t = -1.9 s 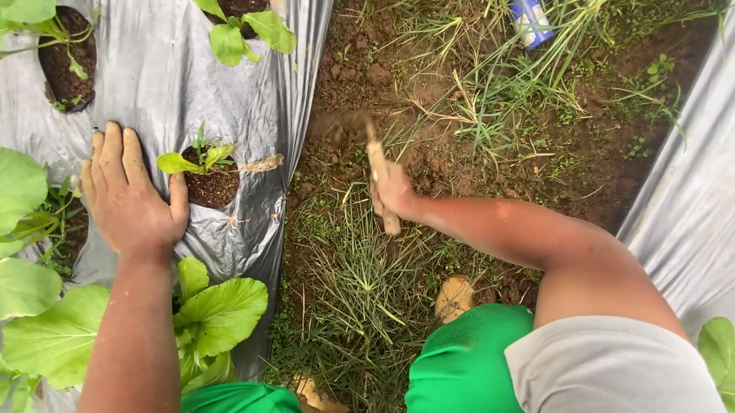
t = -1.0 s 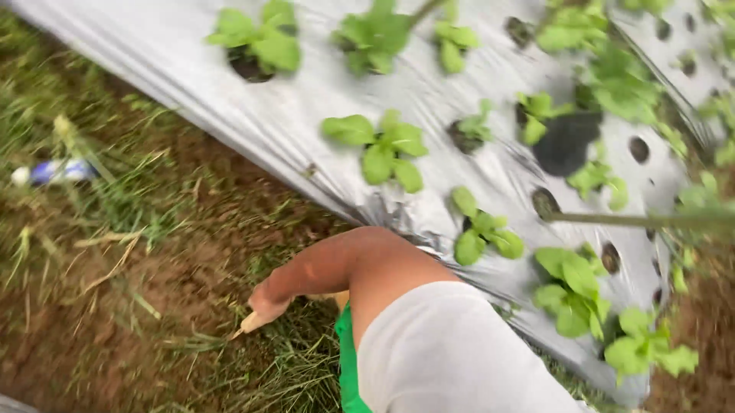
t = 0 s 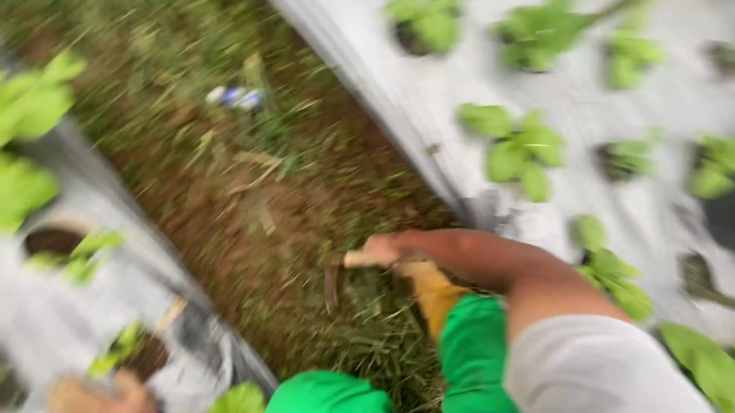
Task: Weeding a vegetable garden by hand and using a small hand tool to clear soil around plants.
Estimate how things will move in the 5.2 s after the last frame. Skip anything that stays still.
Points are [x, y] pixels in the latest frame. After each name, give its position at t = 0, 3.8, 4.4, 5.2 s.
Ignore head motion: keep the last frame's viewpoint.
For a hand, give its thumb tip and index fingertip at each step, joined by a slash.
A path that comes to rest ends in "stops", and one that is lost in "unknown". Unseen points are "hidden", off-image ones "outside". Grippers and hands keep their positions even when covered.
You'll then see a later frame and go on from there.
small hand hoe with wooden handle: [355, 259] [281, 322] [219, 229] [260, 253]
left hand: [117, 376]/[67, 380] [126, 373]/[113, 402] [124, 385]/[46, 408] [126, 381]/[46, 406]
right hand: [343, 263]/[377, 267] [283, 313]/[267, 317] [218, 246]/[223, 246] [261, 259]/[270, 257]

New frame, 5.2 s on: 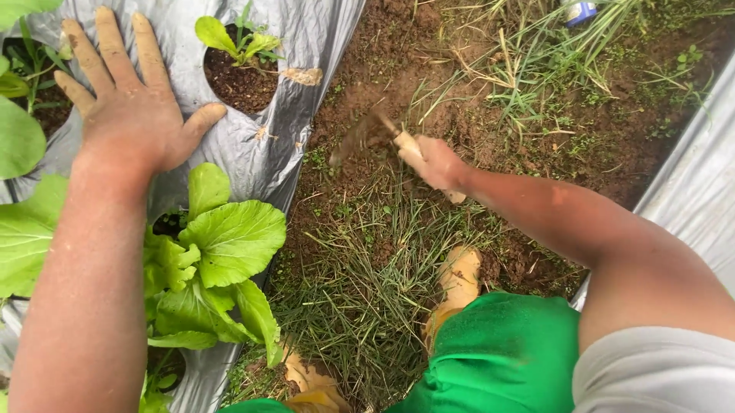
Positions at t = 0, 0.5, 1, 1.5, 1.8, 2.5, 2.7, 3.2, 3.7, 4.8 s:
small hand hoe with wooden handle: [407, 145] [394, 172] [400, 166] stops
left hand: [228, 105]/[137, 16] [228, 98]/[137, 12] outside [32, 85]/[27, 93] [69, 122]/[58, 120] [54, 132]/[66, 132] [63, 134]/[78, 137] [69, 131]/[85, 137] [37, 119]/[48, 122] [294, 272]/[290, 285]
right hand: [406, 152]/[410, 160] [383, 185]/[403, 186] [284, 114]/[302, 93] [321, 138]/[330, 134] [336, 141]/[343, 139] [337, 137]/[344, 140] [341, 126]/[346, 127] [342, 151]/[346, 154] [322, 228]/[331, 227] [182, 127]/[176, 101]

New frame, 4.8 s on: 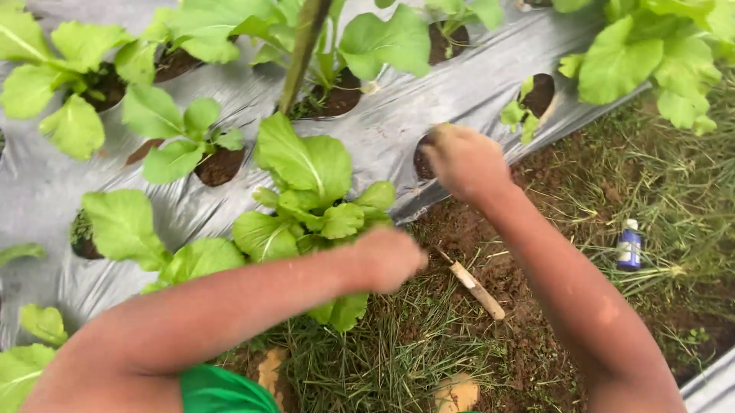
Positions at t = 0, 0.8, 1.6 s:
left hand: [407, 275]/[393, 283] [382, 351]/[380, 342] [56, 250]/[40, 233]
right hand: [419, 155]/[426, 143] [283, 114]/[289, 105] [371, 109]/[393, 134]

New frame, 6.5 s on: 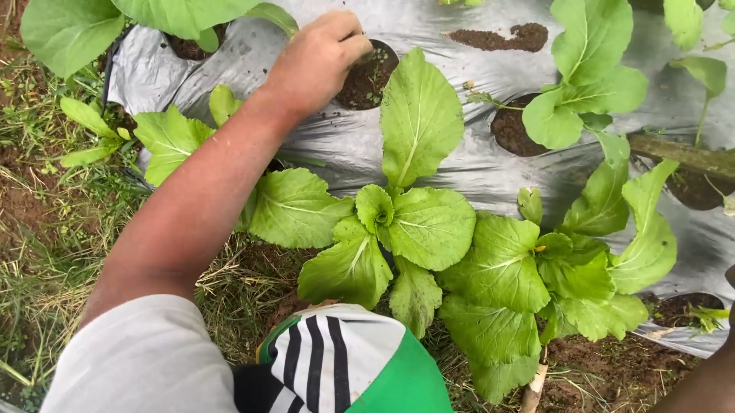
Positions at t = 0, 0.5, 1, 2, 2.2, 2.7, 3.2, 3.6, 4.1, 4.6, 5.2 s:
small hand hoe with wooden handle: [536, 379] [536, 379] [536, 379] [595, 400] [605, 407] outside outside hidden hidden hidden hidden
tuft of small green weeds: [367, 60] [374, 90] [374, 55] outside hidden hidden hidden hidden hidden hidden hidden
left hand: [346, 51]/[365, 47] [377, 109]/[388, 85] [383, 70]/[377, 40] outside outside outside unknown

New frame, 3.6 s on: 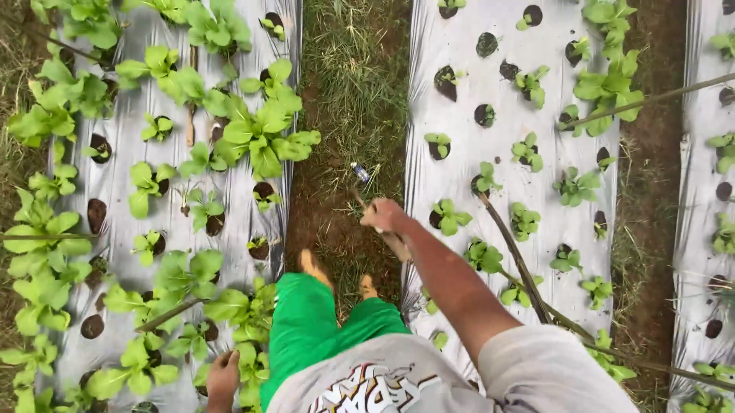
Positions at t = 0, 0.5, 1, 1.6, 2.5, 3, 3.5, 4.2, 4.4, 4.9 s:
small hand hoe with wooden handle: [373, 216] [415, 221] [443, 193] outside outside outside outside outside outside outside
left hand: [239, 348]/[236, 351] [184, 228]/[187, 237] [235, 149]/[239, 160] [265, 85]/[266, 99] outside outside outside outside outside outside/[322, 1]
right hand: [363, 223]/[369, 218] [398, 230]/[412, 237] [430, 195]/[437, 202] [465, 19]/[473, 26] outside outside outside outside outside outside

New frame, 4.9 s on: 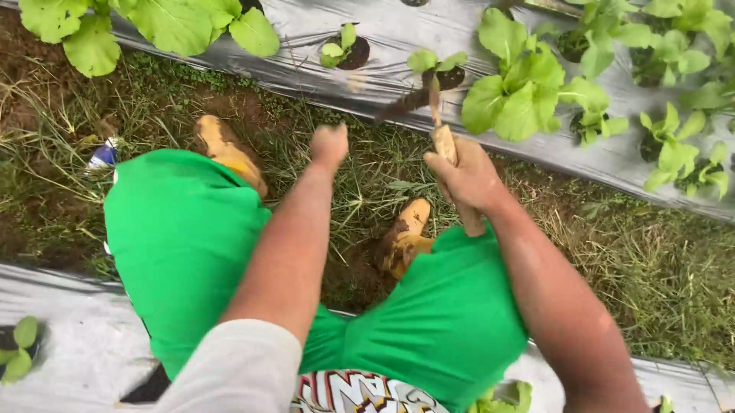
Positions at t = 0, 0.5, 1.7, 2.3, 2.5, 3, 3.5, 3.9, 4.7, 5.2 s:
small hand hoe with wooden handle: [443, 141] [381, 120] [377, 134] [376, 137] [391, 149] [355, 127] [314, 136] [324, 142] [323, 164] [321, 204]
clump of long grass weeds: [356, 161] [356, 161] [334, 140] [341, 134] [321, 140] [308, 135] [283, 151] [284, 152] [283, 164] [280, 176]
left hand: [346, 124]/[342, 135] [328, 113]/[355, 121] [339, 151]/[354, 153] [355, 138]/[362, 144] [327, 144]/[330, 154] [319, 140]/[326, 148] [298, 159]/[295, 168] [299, 163]/[299, 171] [303, 179]/[302, 186] [292, 186]/[289, 190]
right hand: [423, 156]/[434, 168] [377, 128]/[387, 131] [378, 144]/[387, 140] [376, 145]/[384, 141] [390, 159]/[397, 155] [349, 135]/[357, 132] [300, 133]/[319, 139] [310, 144]/[319, 148] [312, 161]/[317, 171] [312, 205]/[317, 213]

